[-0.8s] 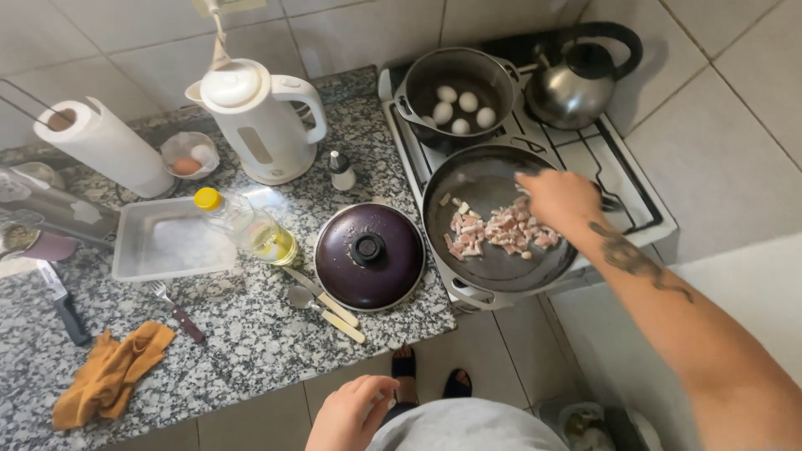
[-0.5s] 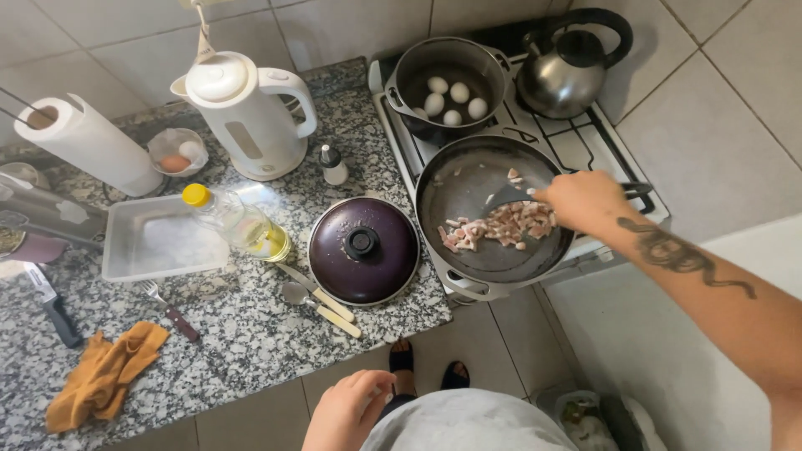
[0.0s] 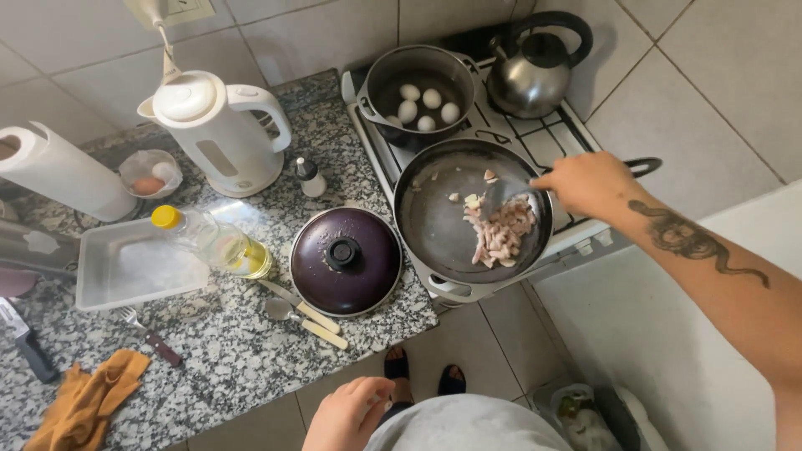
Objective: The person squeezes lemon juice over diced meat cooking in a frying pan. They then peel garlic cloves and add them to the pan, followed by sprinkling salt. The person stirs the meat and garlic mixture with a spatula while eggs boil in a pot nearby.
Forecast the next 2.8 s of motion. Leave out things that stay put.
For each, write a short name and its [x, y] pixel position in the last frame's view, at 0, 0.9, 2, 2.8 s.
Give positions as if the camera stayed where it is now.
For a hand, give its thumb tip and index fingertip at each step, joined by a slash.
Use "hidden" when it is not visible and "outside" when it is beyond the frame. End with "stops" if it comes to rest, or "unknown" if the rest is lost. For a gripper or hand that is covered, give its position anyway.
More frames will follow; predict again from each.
black slotted spatula: [573, 179] [596, 192] [580, 268] [495, 163]
diced meat and garlic mixture: [501, 231] [496, 235] [457, 240] [465, 211]
right hand: [575, 186]/[530, 187] [590, 187]/[596, 201] [565, 267]/[533, 241] [499, 171]/[462, 174]

